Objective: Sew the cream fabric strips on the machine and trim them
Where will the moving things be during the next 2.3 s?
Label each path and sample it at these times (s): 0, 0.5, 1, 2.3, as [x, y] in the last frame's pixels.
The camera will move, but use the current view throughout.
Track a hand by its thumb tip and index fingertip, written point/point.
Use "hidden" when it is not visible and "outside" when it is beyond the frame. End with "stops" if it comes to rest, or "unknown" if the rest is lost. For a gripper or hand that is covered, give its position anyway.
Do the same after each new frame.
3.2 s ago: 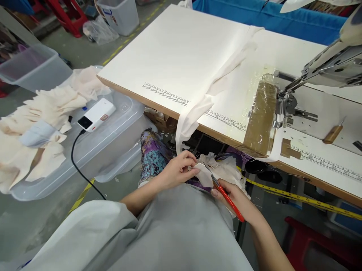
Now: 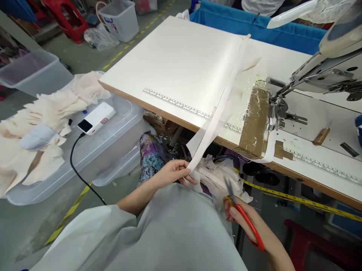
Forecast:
red-handled scissors: [240, 212] [211, 187] [211, 187] [229, 196]
left hand: [196, 170]/[191, 174] [192, 170]/[188, 175] [192, 169]/[188, 174] [180, 163]/[182, 165]
right hand: [222, 205]/[223, 211] [200, 189]/[214, 190] [201, 184]/[215, 189] [214, 191]/[226, 198]

